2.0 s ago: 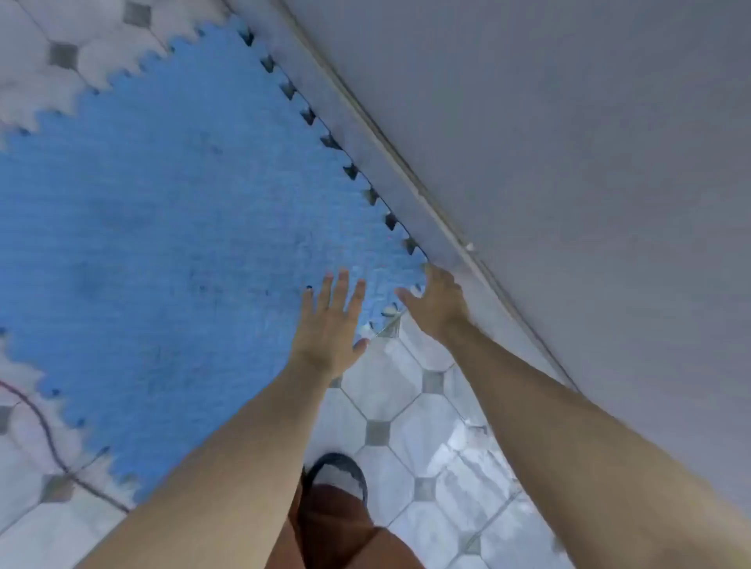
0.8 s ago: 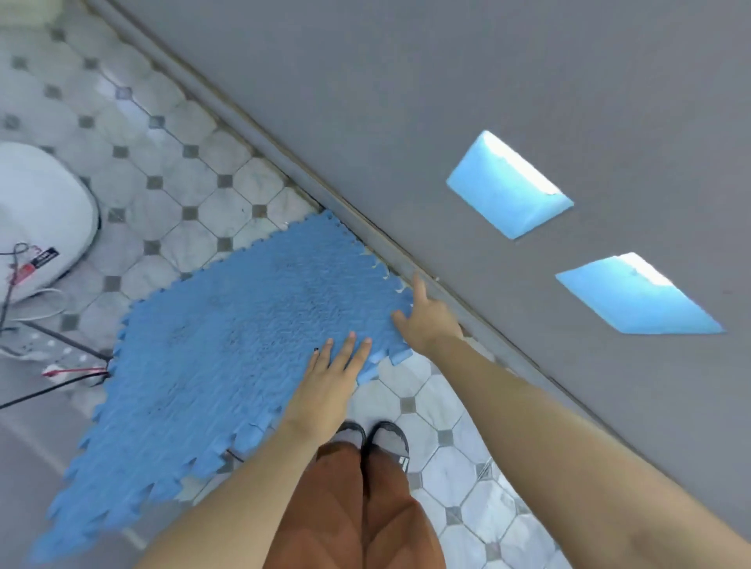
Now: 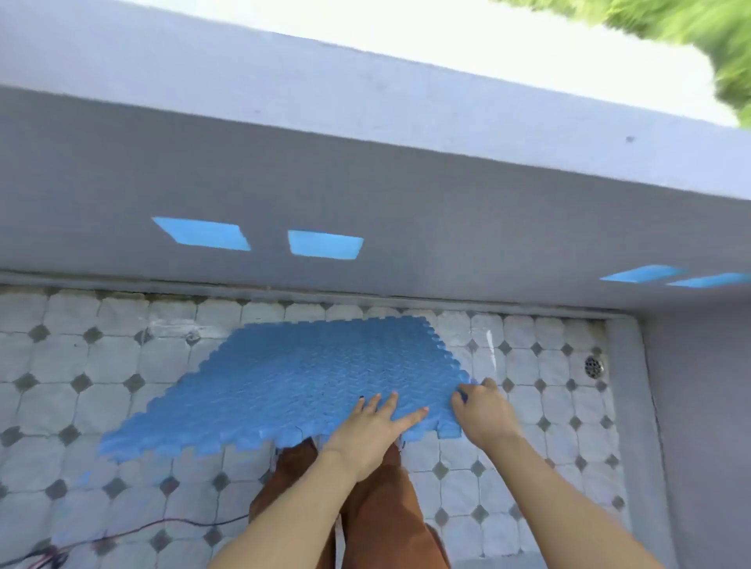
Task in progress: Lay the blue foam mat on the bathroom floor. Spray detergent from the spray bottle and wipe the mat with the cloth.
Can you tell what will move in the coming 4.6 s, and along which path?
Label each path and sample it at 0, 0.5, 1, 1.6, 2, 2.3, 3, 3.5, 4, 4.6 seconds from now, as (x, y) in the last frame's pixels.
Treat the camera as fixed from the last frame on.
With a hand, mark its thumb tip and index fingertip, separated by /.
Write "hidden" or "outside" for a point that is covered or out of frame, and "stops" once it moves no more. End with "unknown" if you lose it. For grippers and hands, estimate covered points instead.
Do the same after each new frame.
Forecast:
blue foam puzzle mat: (317, 375) (557, 402) (645, 440) (597, 426) (550, 416) (550, 409) stops
dark blue cloth: hidden outside outside outside outside outside outside outside outside (671, 362)
yellow spray bottle: hidden hidden hidden hidden hidden hidden outside outside outside (695, 486)
left hand: (366, 424)/(428, 397) (592, 465)/(656, 479) (631, 484)/(661, 506) (565, 404)/(577, 387) (513, 399)/(525, 383) (512, 391)/(533, 378) outside outside outside (667, 362)/(683, 363)
right hand: (461, 393)/(463, 411) (695, 517)/(684, 534) outside (609, 536)/(613, 545) (532, 505)/(538, 527) (522, 492)/(523, 511) outside outside outside outside

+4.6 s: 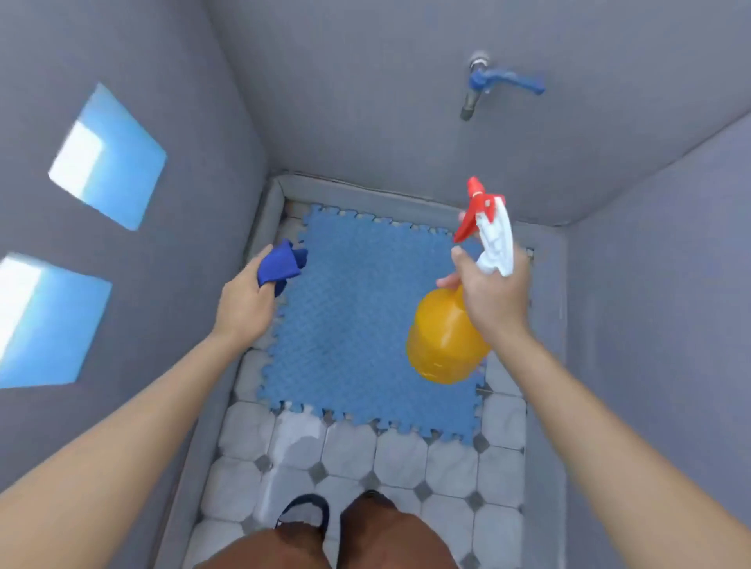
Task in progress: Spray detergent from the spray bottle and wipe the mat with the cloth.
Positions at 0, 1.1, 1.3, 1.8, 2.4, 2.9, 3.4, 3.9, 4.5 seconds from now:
dark blue cloth: (282, 265) (301, 357) (303, 358) (303, 357) (302, 355) (302, 355) (301, 357) (272, 368) (279, 371)
yellow spray bottle: (455, 319) (391, 355) (389, 358) (397, 365) (430, 374) (442, 374) (433, 402) (410, 424) (419, 450)
left hand: (276, 279)/(286, 247) (318, 379)/(310, 357) (335, 384)/(315, 344) (331, 364)/(319, 335) (330, 365)/(317, 336) (329, 364)/(317, 336) (327, 364)/(315, 336) (281, 369)/(272, 349) (295, 365)/(287, 345)
right hand: (456, 249)/(467, 216) (344, 305)/(359, 314) (345, 305)/(361, 322) (362, 313)/(368, 320) (436, 317)/(434, 327) (455, 317)/(450, 326) (407, 340)/(411, 359) (351, 386)/(372, 392) (372, 404)/(388, 413)

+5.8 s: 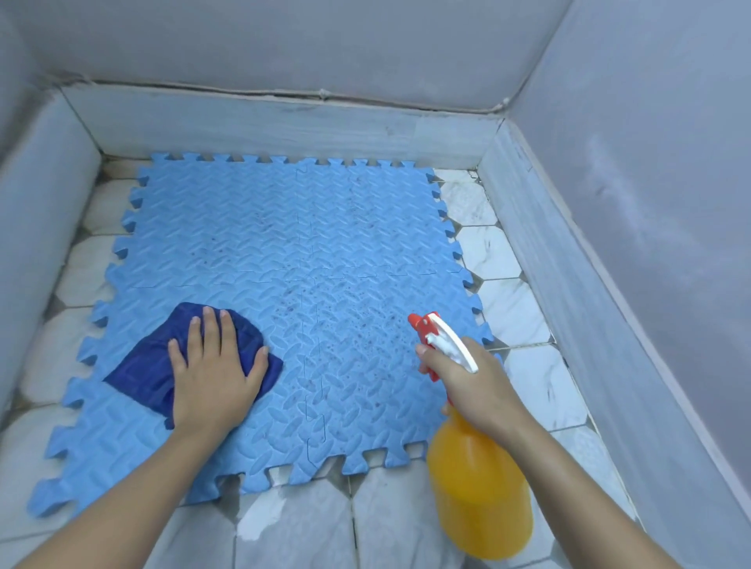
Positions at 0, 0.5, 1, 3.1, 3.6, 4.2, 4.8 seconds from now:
dark blue cloth: (195, 361) (190, 364) (193, 364) (188, 361) (187, 354) (175, 279) (185, 207)
yellow spray bottle: (476, 472) (534, 520) (441, 485) (572, 395) stops
left hand: (262, 351)/(220, 323) (259, 351)/(220, 323) (258, 351)/(222, 324) (243, 340)/(222, 312) (257, 351)/(231, 319) (225, 263)/(198, 242) (217, 189)/(196, 175)
right hand: (418, 344)/(434, 372) (501, 393)/(499, 421) (399, 377)/(419, 392) (699, 241)/outside (349, 273)/(377, 227) (302, 249)/(313, 223) (313, 257)/(321, 233)

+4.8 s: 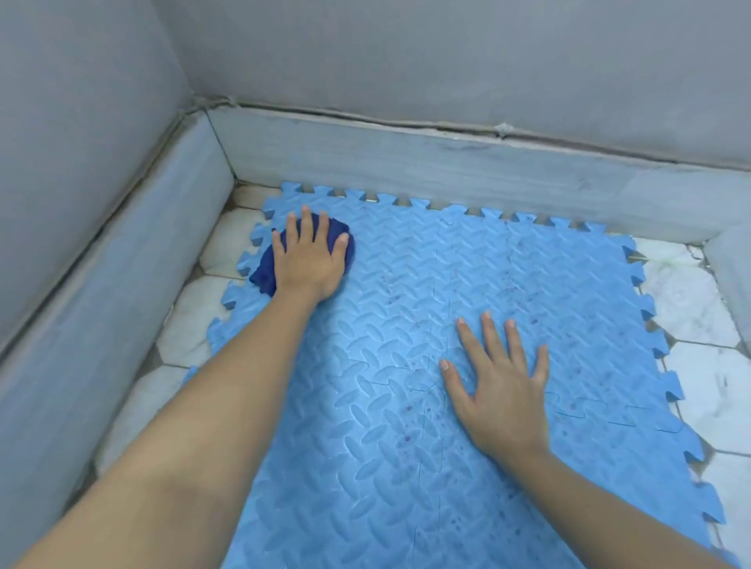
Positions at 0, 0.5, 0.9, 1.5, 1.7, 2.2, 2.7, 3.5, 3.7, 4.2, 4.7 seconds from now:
dark blue cloth: (303, 255) (350, 234) (330, 238) (376, 350) (374, 347) (531, 373) (533, 362) (477, 496) (529, 400) (568, 554) (598, 493)
left hand: (342, 239)/(322, 216) (391, 234)/(383, 203) (369, 244)/(364, 215) (427, 374)/(422, 332) (428, 364)/(419, 320) (575, 412)/(588, 372) (575, 410)/(580, 369) outside/(538, 529) (573, 432)/(589, 390) outside outside/(655, 527)
right hand: (448, 362)/(462, 322) (450, 362)/(463, 324) (448, 368)/(460, 331) (456, 367)/(460, 328) (561, 383)/(548, 352) (657, 399)/(655, 372) (656, 398)/(653, 368) (656, 403)/(661, 367) (658, 400)/(662, 365) outside outside

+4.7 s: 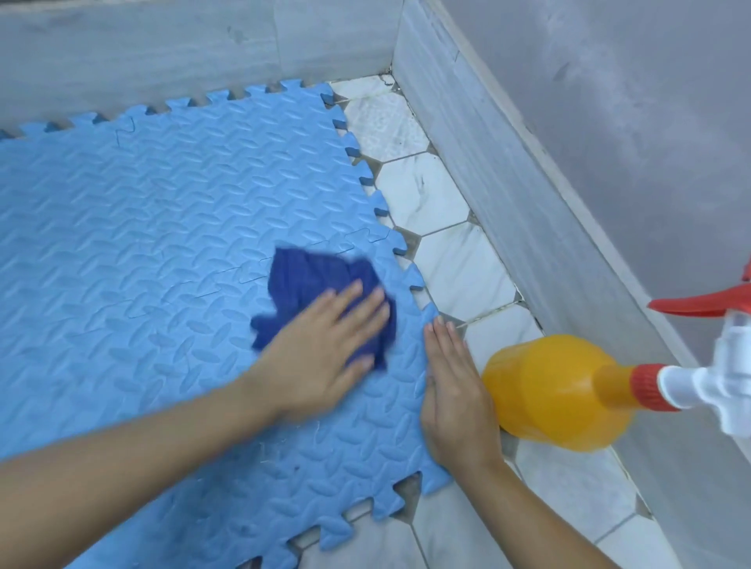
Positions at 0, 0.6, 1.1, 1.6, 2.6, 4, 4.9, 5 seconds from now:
dark blue cloth: (326, 309) (249, 406) outside outside (308, 359) (209, 477) (139, 274) (141, 293)
left hand: (369, 360)/(377, 308) (311, 440)/(321, 377) outside/(60, 496) outside (355, 394)/(376, 347) (262, 509)/(292, 442) (250, 252)/(218, 207) (259, 284)/(222, 229)
right hand: (441, 377)/(432, 325) (440, 370)/(428, 321) (277, 433)/(289, 374) (289, 422)/(278, 381) (425, 349)/(430, 306) (321, 398)/(331, 341) (400, 303)/(399, 268) (398, 303)/(398, 267)

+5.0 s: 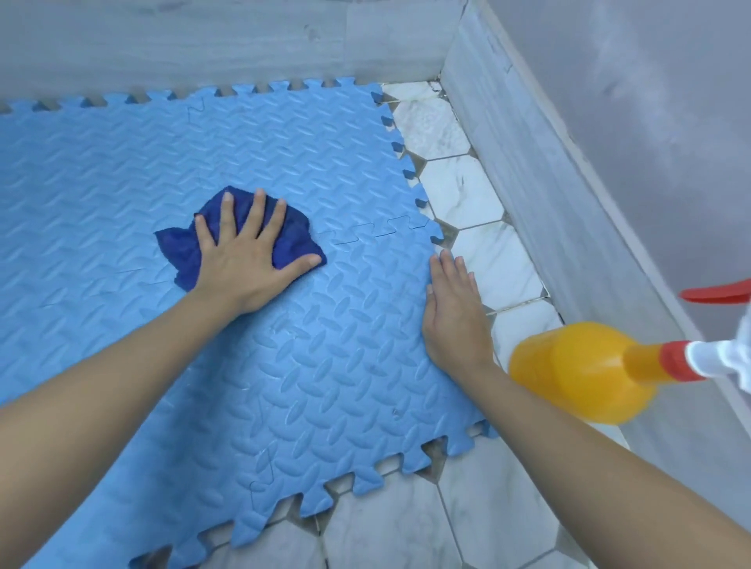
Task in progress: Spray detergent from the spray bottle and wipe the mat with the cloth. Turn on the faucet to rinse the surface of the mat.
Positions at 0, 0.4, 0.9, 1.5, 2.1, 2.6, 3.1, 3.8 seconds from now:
dark blue cloth: (241, 241) (199, 415) (113, 316) hidden hidden hidden hidden (131, 197)
left hand: (315, 256)/(282, 203) (257, 465)/(274, 397) (223, 314)/(200, 259) unknown
right hand: (436, 287)/(438, 255) (437, 289)/(435, 252) (345, 327)/(349, 276) unknown

